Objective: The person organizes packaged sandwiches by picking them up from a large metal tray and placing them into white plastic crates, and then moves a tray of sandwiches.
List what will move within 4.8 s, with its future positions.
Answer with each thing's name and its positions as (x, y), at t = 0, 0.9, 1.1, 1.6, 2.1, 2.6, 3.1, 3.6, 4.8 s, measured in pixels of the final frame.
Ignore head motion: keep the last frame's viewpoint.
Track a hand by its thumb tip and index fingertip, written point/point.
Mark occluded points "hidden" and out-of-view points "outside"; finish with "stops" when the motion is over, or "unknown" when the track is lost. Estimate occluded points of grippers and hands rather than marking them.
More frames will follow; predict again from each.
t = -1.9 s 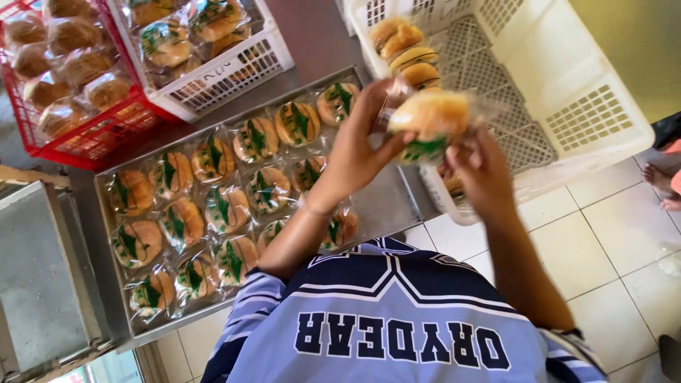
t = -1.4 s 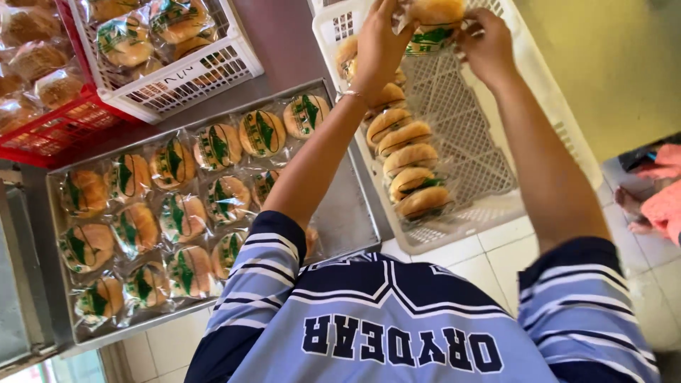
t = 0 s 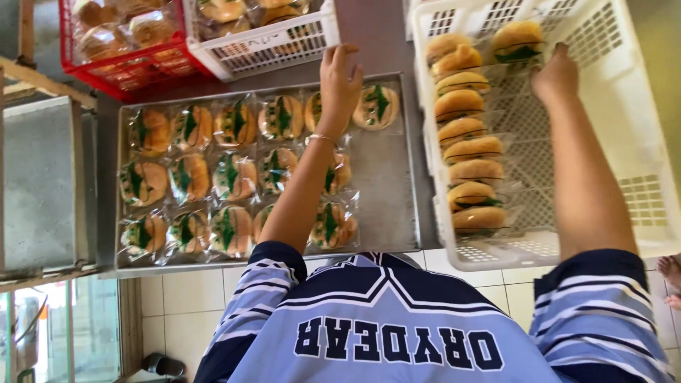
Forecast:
wrapped bun with green label: (376, 106) (382, 131) (377, 140) (349, 1) (567, 64) (563, 84) (566, 86) (578, 79) (562, 92)
left hand: (359, 66)/(356, 50) (386, 99)/(383, 101) (384, 111)/(380, 109) outside (531, 42)/(529, 34) (528, 64)/(533, 59) (543, 58)/(545, 51) (538, 70)/(543, 63) (433, 58)/(433, 55)
right hand: (536, 69)/(560, 47) (483, 99)/(482, 87) (507, 104)/(503, 95) (558, 86)/(553, 79) (602, 61)/(589, 51) (558, 97)/(571, 84) (557, 94)/(562, 92) (563, 96)/(555, 89) (569, 108)/(566, 98)

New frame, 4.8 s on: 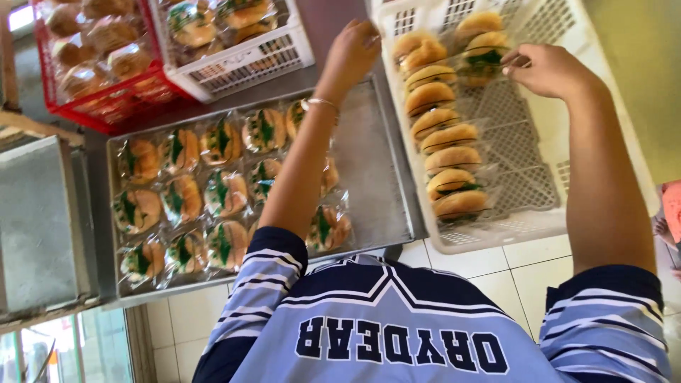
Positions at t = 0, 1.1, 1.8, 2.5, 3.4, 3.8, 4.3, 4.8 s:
wrapped bun with green label: (301, 120) (322, 95) (504, 78) (495, 85) (501, 72) stops
wrapped bun with green label: (325, 176) (325, 176) (325, 176) (325, 176) (335, 173) (336, 142) (502, 80) (489, 78)
left hand: (378, 38)/(379, 36) (322, 77)/(322, 73) (476, 64)/(480, 51) (466, 62)/(471, 43) (352, 148)/(353, 139) (348, 119)/(353, 125) (465, 35)/(469, 36) (464, 62)/(459, 54)
right hand: (510, 73)/(508, 65) (476, 111)/(473, 104) (523, 71)/(524, 62) (507, 90)/(521, 87) (519, 102)/(520, 96) (526, 100)/(519, 95) (572, 69)/(521, 65) (501, 81)/(511, 78)

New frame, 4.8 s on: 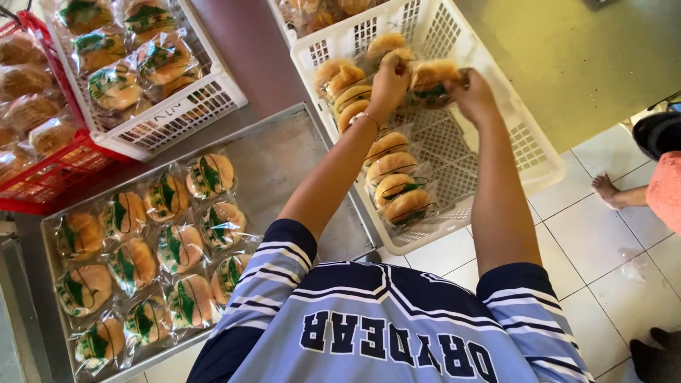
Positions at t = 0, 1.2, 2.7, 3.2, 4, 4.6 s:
wrapped bun with green label: (302, 257) (302, 257) (468, 79) (441, 103) (452, 94) (452, 94)
wrapped bun with green label: (223, 224) (223, 224) (223, 224) (223, 224) (223, 224) (251, 209)
left hand: (409, 71)/(403, 64) (336, 120)/(334, 113) (435, 78)/(431, 73) (409, 97)/(404, 95) (315, 110)/(315, 104) (268, 185)/(265, 174)
right hand: (445, 82)/(455, 78) (477, 86)/(478, 82) (501, 58)/(495, 51) (462, 93)/(463, 86) (503, 86)/(501, 73) (305, 223)/(303, 209)

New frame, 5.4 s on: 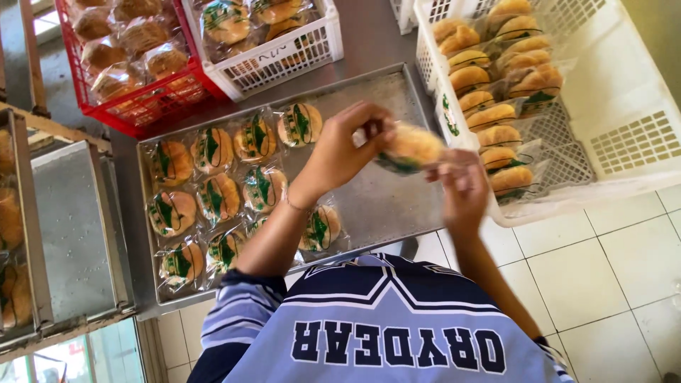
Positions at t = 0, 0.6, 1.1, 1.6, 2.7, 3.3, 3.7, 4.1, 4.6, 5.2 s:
wrapped bun with green label: (409, 149) (601, 98) (548, 114) (539, 121) (553, 111) stops
wrapped bun with green label: (318, 228) (318, 228) (318, 228) (318, 228) (318, 228) (313, 226) (329, 203) (380, 191) (554, 146) (553, 133)
left hand: (397, 137)/(392, 125) (549, 103)/(544, 99) (516, 108)/(508, 101) (510, 111)/(504, 106) (279, 162)/(272, 144) (322, 197)/(327, 191) (324, 176)/(327, 167) (356, 156)/(354, 152) (516, 126)/(517, 121) (522, 122)/(521, 122)
right hand: (442, 163)/(447, 151) (645, 81)/(649, 77) (581, 105)/(577, 101) (560, 113)/(554, 107) (462, 209)/(441, 208) (341, 244)/(352, 236) (354, 213)/(361, 204) (425, 195)/(424, 191) (615, 140)/(614, 135) (590, 119)/(589, 120)

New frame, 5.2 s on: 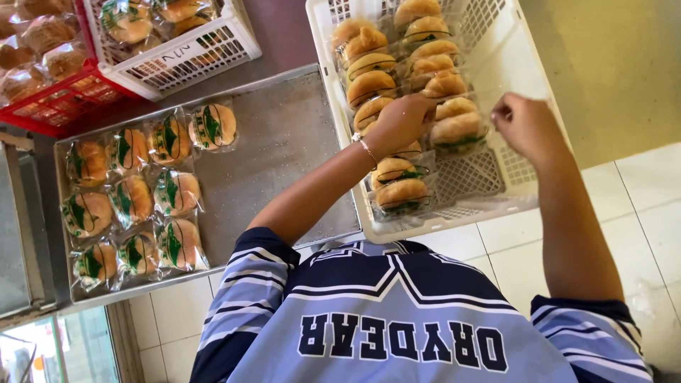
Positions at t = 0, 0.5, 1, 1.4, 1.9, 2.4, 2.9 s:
wrapped bun with green label: (213, 127) (213, 127) (213, 127) (229, 122) (252, 138) (256, 156) (260, 193)
left hand: (426, 122)/(426, 121) (436, 116)/(433, 118) (384, 116)/(385, 108) (243, 104)/(238, 93) (242, 115)/(234, 101) (235, 134)/(237, 135) (237, 152)/(257, 147)
right hand: (495, 117)/(496, 117) (492, 130)/(494, 121) (476, 153)/(471, 129) (277, 209)/(270, 210) (273, 148)/(284, 135) (290, 146)/(289, 136) (315, 189)/(314, 178)

